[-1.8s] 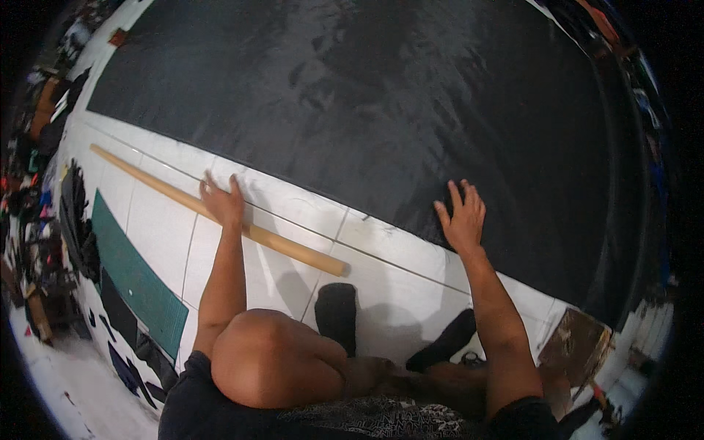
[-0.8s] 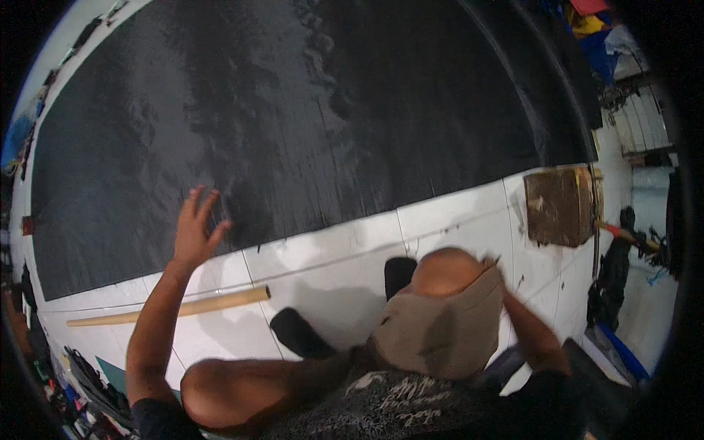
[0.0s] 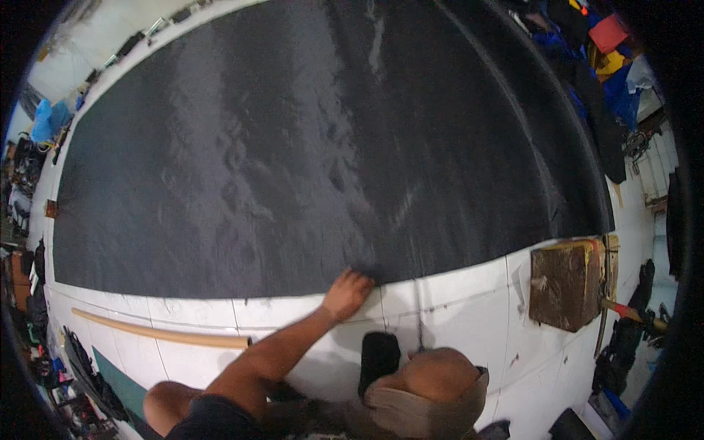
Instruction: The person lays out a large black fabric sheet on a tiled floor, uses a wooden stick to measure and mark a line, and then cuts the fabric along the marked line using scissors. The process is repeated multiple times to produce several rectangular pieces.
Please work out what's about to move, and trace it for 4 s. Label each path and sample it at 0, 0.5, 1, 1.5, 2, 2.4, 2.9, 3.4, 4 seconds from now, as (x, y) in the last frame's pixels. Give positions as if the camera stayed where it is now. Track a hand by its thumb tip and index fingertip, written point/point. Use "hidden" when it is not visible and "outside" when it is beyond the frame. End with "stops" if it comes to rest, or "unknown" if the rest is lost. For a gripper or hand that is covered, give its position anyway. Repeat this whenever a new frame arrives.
black-handled scissors: (420, 332) (394, 329) (388, 322) (385, 319) (380, 289) (376, 274) (374, 234) (368, 175) (358, 119)
large black fabric sheet with roll: (385, 154) (390, 207) (397, 204) (395, 200) (397, 187) (401, 178) (407, 168) (414, 155) (411, 136)
left hand: (366, 294)/(372, 283) (367, 291)/(371, 283) (374, 289)/(374, 282) (371, 289)/(372, 287) (371, 290)/(372, 285) (362, 306)/(367, 287) (361, 314)/(365, 288) (365, 323)/(368, 294) (364, 324)/(368, 298)
right hand: (402, 350)/(405, 353) (403, 380)/(404, 383) (381, 342)/(385, 348) (377, 337)/(382, 346) (374, 312)/(382, 322) (369, 295)/(376, 307) (365, 246)/(372, 265) (359, 188)/(369, 209) (350, 126)/(355, 150)

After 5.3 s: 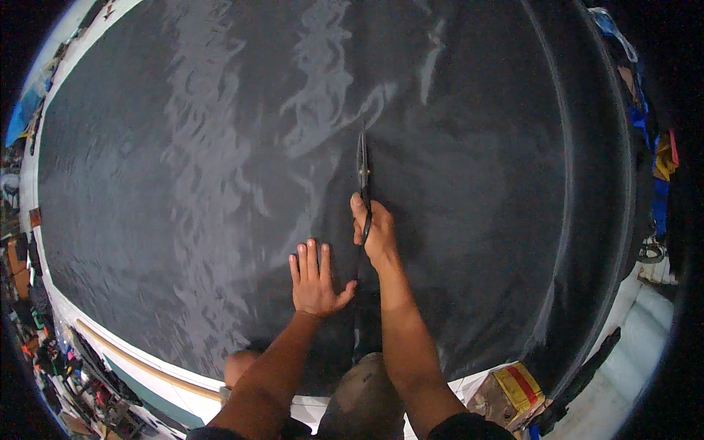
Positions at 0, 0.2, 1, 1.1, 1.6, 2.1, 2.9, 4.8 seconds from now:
black-handled scissors: (364, 178) (366, 154) (365, 64) (360, 67) (365, 10) outside (458, 110) hidden
left hand: (352, 283)/(324, 245) (351, 286)/(324, 250) (322, 95)/(301, 76) (326, 55)/(305, 34) (335, 70)/(314, 46) (338, 80)/(317, 56) (342, 82)/(320, 58) outside/(246, 436)
right hand: (356, 197)/(358, 218) (354, 175)/(358, 199) (348, 76)/(356, 103) (348, 81)/(353, 106) (353, 18)/(357, 42) outside (426, 112)/(443, 118) (382, 371)/(393, 362)

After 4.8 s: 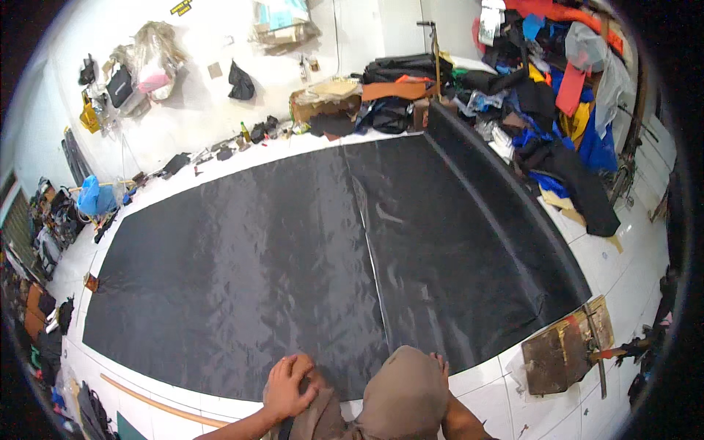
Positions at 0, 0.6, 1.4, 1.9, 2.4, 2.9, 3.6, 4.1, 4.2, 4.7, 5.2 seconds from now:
large black fabric sheet with roll: (456, 242) (462, 199) (449, 89) (405, 52) (356, 106) (236, 139) (127, 172) (106, 187) (98, 192) (78, 214) (87, 247)
left hand: (313, 389)/(305, 367) outside/(328, 438) (500, 146)/(489, 158) (363, 50)/(387, 60) (303, 118)/(302, 130) (186, 150)/(188, 159) (120, 177)/(121, 186) (103, 189)/(105, 196) (101, 193)/(104, 200) (86, 207)/(89, 211) (84, 232)/(87, 236)
right hand: (426, 375)/(432, 364) (542, 294)/(531, 305) (501, 117)/(516, 132) (449, 72)/(459, 97) (244, 279)/(262, 292) (125, 291)/(132, 302) (93, 270)/(97, 276) (73, 291)/(75, 295) (66, 283)/(67, 286) (57, 280)/(59, 283) (60, 289)/(61, 291)

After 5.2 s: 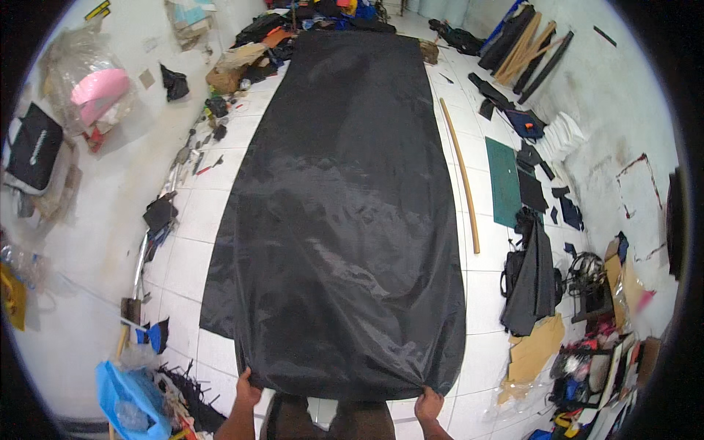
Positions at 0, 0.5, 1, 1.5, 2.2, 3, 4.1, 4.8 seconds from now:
large black fabric sheet with roll: (350, 209) (334, 253) (329, 251) (318, 262) (315, 267) (311, 272) (299, 287) (319, 262)
left hand: (248, 367)/(257, 362) (282, 330)/(287, 333) (250, 306)/(254, 304) (228, 308)/(232, 302) (227, 323)/(229, 317) (231, 338)/(221, 337) (201, 344)/(191, 342) (247, 320)/(249, 323)
right hand: (422, 396)/(423, 391) (417, 345)/(417, 336) (419, 331)/(417, 322) (429, 334)/(430, 331) (442, 338)/(446, 336) (449, 352)/(452, 351) (441, 360)/(442, 357) (420, 341)/(419, 331)

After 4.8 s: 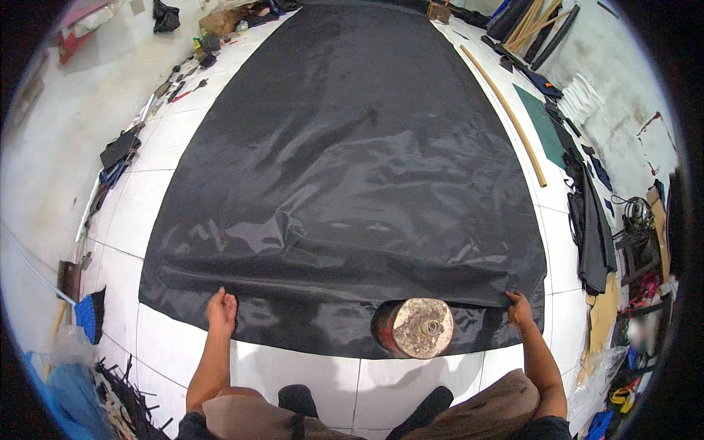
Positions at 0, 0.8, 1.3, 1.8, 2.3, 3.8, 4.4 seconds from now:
large black fabric sheet with roll: (352, 170) (372, 170) (391, 186) (373, 187) (402, 224) (432, 237) (408, 264)
round red concrete-filled can weight: (416, 328) (416, 328) (422, 325) (408, 377) (407, 405) stops
left hand: (218, 288)/(222, 294) (215, 291)/(216, 296) (258, 293)/(264, 302) (262, 296)/(265, 303) (260, 296)/(259, 303) (240, 321)/(239, 328) (230, 325)/(230, 329)
right hand: (510, 309)/(506, 293) (540, 288)/(537, 282) (429, 339)/(433, 315) (410, 387)/(415, 373) (420, 382)/(424, 366) (514, 323)/(523, 316) (536, 322)/(537, 320)

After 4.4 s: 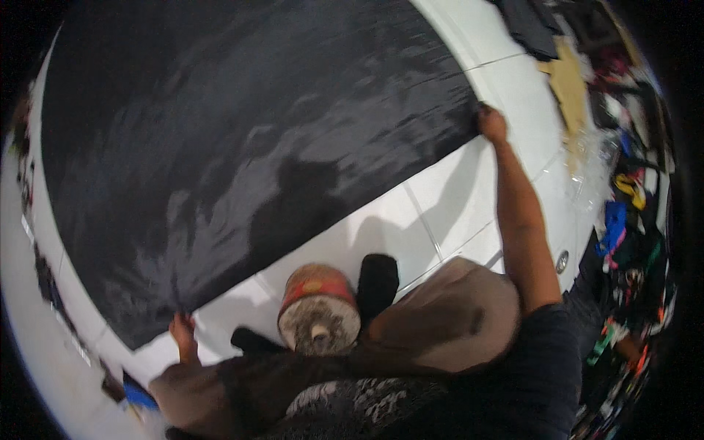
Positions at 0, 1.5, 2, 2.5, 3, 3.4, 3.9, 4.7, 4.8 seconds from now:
large black fabric sheet with roll: (242, 137) (239, 158) (216, 139) (239, 119) (229, 94) (233, 78) (212, 68) (224, 122) (224, 122)
round red concrete-filled can weight: (319, 312) (319, 312) (319, 312) (319, 312) (319, 312) (319, 312) (319, 312) (294, 275) (273, 254)
left hand: (176, 311)/(180, 312) (187, 303)/(194, 309) (158, 327)/(166, 327) (168, 301)/(156, 301) (214, 295)/(206, 283) stops
right hand: (478, 110)/(479, 105) (354, 216)/(339, 206) (374, 215)/(352, 203) (364, 224)/(344, 205) (384, 158)/(386, 135) (479, 117)/(486, 114) (446, 103)/(454, 91) (302, 281)/(311, 266) (285, 262)/(292, 248)

